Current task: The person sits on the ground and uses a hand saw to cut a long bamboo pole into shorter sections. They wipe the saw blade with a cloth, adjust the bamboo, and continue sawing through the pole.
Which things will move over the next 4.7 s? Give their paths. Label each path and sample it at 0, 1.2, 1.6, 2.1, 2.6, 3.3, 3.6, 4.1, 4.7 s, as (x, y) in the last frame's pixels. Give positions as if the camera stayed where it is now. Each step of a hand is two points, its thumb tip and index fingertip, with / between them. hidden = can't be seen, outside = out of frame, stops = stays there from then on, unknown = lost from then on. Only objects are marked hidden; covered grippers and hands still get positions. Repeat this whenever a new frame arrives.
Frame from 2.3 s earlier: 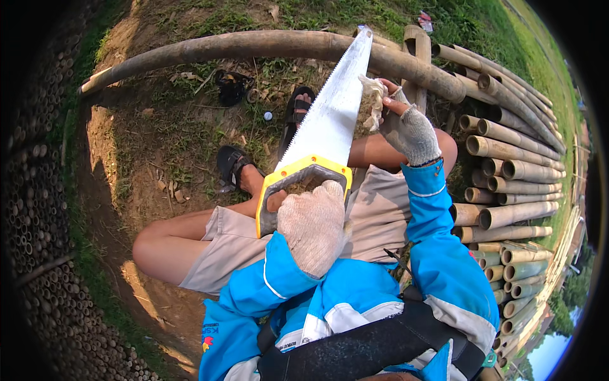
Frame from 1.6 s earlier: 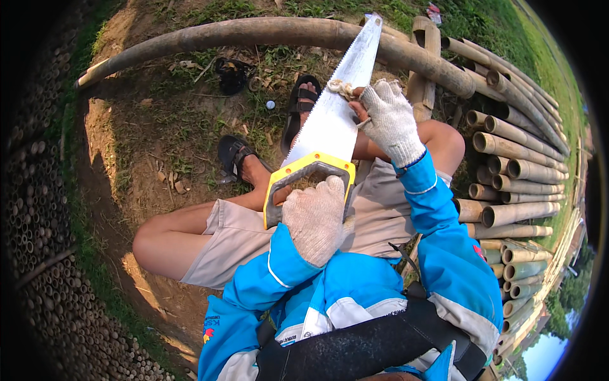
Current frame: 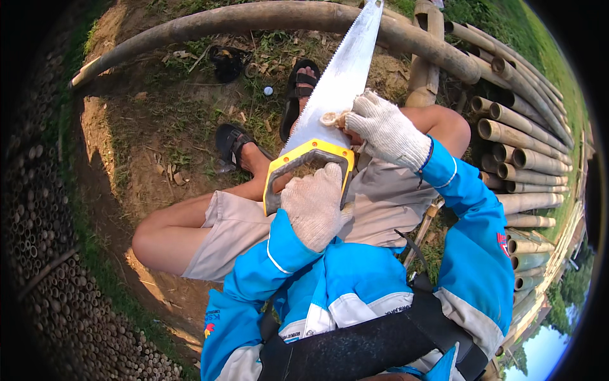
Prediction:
hand saw with yellow handle: (328, 107) (342, 84) (333, 121) (346, 102) (340, 85) (345, 62) (342, 65) (329, 50) (329, 50)
small stained white cloth: (332, 119) (295, 117) (322, 87) (366, 43) (394, 53) (268, 71) (257, 57) (258, 44) (232, 48)
left hand: (352, 205)/(333, 182) (350, 197)/(333, 170) (354, 192)/(333, 171) (362, 181)/(342, 159) (354, 154)/(339, 136) (345, 149)/(334, 136) (344, 149)/(331, 139) (238, 57)/(214, 66) (222, 71)/(216, 73)
right hand: (355, 125)/(336, 110) (297, 130)/(293, 116) (327, 92)/(320, 76) (377, 38)/(380, 29) (409, 48)/(402, 45) (277, 59)/(274, 60) (264, 54)/(258, 52) (267, 42)/(262, 37) (248, 43)/(243, 42)

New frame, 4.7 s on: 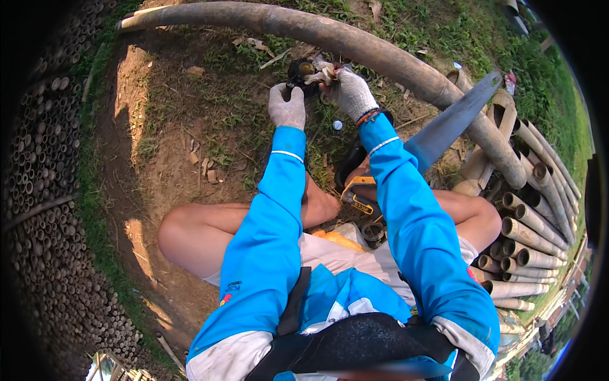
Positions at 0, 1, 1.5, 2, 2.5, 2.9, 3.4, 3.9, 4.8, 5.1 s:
small stained white cloth: (321, 70) (304, 84) (304, 84) (304, 84) hidden hidden hidden hidden hidden hidden
black plastic bag: (303, 78) (300, 82) (300, 81) (298, 84) (305, 77) (304, 80) (328, 97) (360, 117) (387, 142) (391, 143)
small bottle: (304, 69) (304, 69) (304, 69) (304, 69) (307, 70) (305, 75) (329, 94) (374, 119) (407, 148) (412, 147)
white bottle cap: (338, 125) (336, 125) (336, 118) (322, 93) (305, 66) (302, 70) (333, 84) (381, 116) (415, 146) (421, 147)
left hand: (297, 87)/(289, 85) (288, 90)/(280, 87) (288, 82)/(280, 82) (270, 88)/(268, 85) (317, 87)/(299, 62) (320, 88)/(303, 71) (337, 102)/(319, 73) (364, 124)/(356, 88) (391, 144)/(388, 109) (391, 137)/(389, 107)
right hand: (335, 69)/(329, 64) (339, 124)/(334, 109) (339, 120)/(340, 105) (315, 77)/(311, 63) (312, 71)/(312, 59) (307, 78)/(313, 60) (338, 85)/(342, 70) (393, 115)/(379, 99) (406, 140)/(413, 123) (405, 140)/(414, 122)

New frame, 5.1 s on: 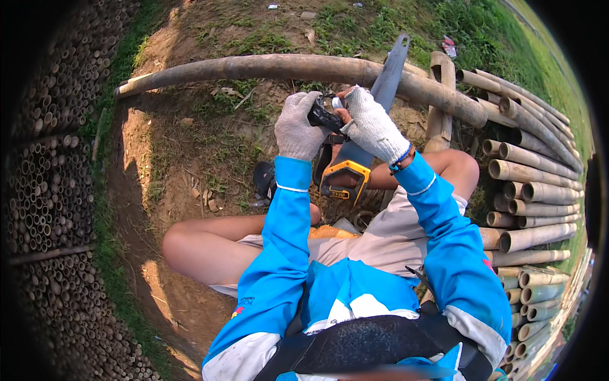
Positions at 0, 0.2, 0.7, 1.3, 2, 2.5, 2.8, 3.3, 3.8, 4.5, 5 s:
black plastic bag: (324, 116) (326, 118) (340, 121) (335, 119) (356, 117) (368, 124) (365, 128) (362, 127) (457, 116) (381, 138) (358, 123)
white bottle cap: (337, 103) (325, 101) (323, 102) hidden hidden hidden hidden hidden hidden hidden hidden
left hand: (331, 118)/(318, 95) (332, 117)/(317, 94) (340, 124)/(320, 98) (344, 130)/(328, 106) (371, 142)/(351, 97) (372, 129)/(373, 131) (369, 131)/(371, 136) (354, 136)/(349, 126) (421, 126)/(431, 106) (366, 127)/(362, 116) (353, 125)/(352, 123)
right hand: (335, 111)/(338, 96) (349, 106)/(353, 85) (366, 103)/(361, 101) (347, 123)/(348, 113) (370, 100)/(365, 95) (407, 80)/(395, 76) (404, 97)/(397, 95) (401, 115)/(396, 112) (388, 143)/(370, 138) (378, 120)/(378, 109) (358, 138)/(364, 116)

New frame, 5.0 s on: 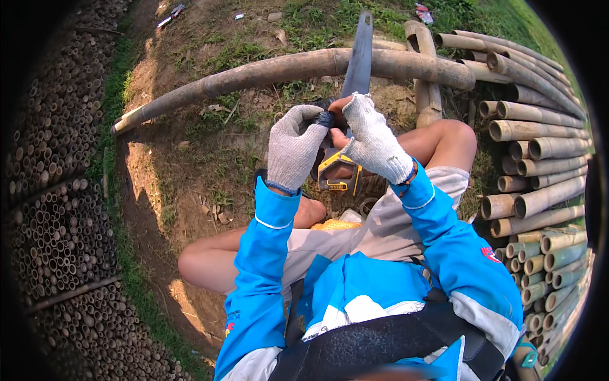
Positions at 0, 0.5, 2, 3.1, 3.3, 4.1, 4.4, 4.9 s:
black plastic bag: (325, 117) (326, 120) hidden (417, 119) (430, 117) (472, 137) (488, 160) (528, 187)
left hand: (325, 119)/(325, 117) (326, 121)/(321, 112) (323, 109)/(321, 102) (419, 82)/(423, 75) (432, 85)/(438, 86) (474, 118)/(473, 116) (490, 137)/(488, 139) (501, 159)/(505, 137)
right hand: (335, 130)/(335, 107) (335, 123)/(330, 106) (342, 113)/(340, 101) (423, 101)/(432, 94) (445, 99)/(453, 94) (487, 124)/(488, 110) (503, 149)/(504, 140) (542, 189)/(541, 184)

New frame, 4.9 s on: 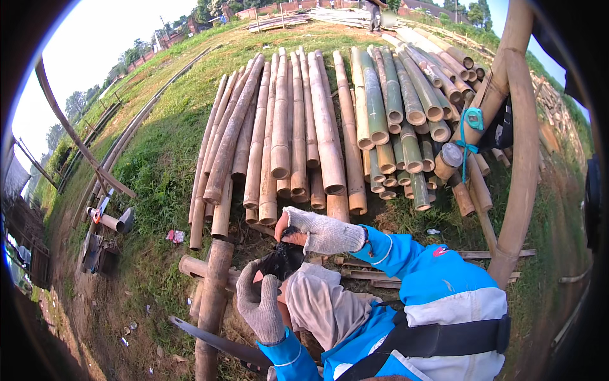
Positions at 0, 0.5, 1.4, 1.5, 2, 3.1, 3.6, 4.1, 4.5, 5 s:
black plastic bag: (283, 260) (394, 91) (391, 94) (392, 92) (396, 93) (379, 139) (380, 143) (380, 138) (368, 171) (401, 131)
left hand: (267, 278)/(252, 266) (207, 298)/(202, 293) (213, 300)/(209, 295) (211, 300)/(206, 295) (213, 300)/(211, 295) (216, 306)/(214, 301) (215, 309)/(212, 304) (213, 313)/(210, 309) stops
right hand: (283, 239)/(280, 236) (394, 62)/(396, 57) (397, 98)/(395, 86) (397, 104)/(395, 89) (406, 91)/(406, 78) (378, 153)/(385, 141) (379, 164)/(394, 148) (385, 152)/(388, 135) (375, 180)/(387, 169) (411, 123)/(412, 111)

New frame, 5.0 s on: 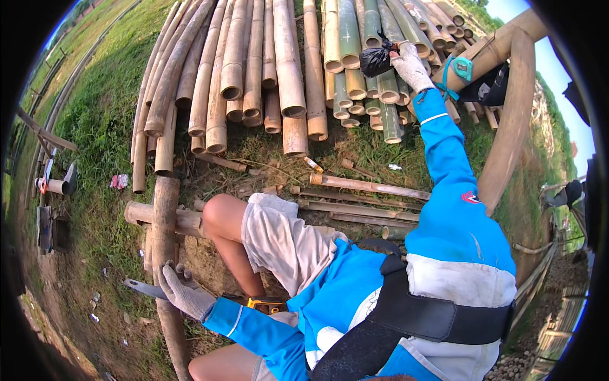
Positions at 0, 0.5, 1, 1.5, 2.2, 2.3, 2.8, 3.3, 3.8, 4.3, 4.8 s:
hand saw with yellow handle: (154, 291) (154, 291) (201, 312) (213, 307) (195, 314) (187, 328) (174, 279) (182, 253) (180, 270) (173, 275) (156, 268)
left hand: (164, 270)/(160, 264) (163, 275)/(159, 270) (161, 293)/(157, 288) (193, 297)/(195, 307) (179, 320)/(179, 314) (167, 335)/(164, 326) (135, 259)/(138, 250) (180, 258)/(153, 254) stops
right hand: (390, 54)/(393, 42) (376, 56)/(383, 43) (315, 115)/(311, 100) (259, 300)/(244, 283) (260, 295)/(246, 278) (254, 293)/(236, 274) (243, 272)/(231, 260) (227, 250)/(218, 236) (221, 257)/(211, 241) (211, 259)/(201, 245) (195, 256)/(187, 241)

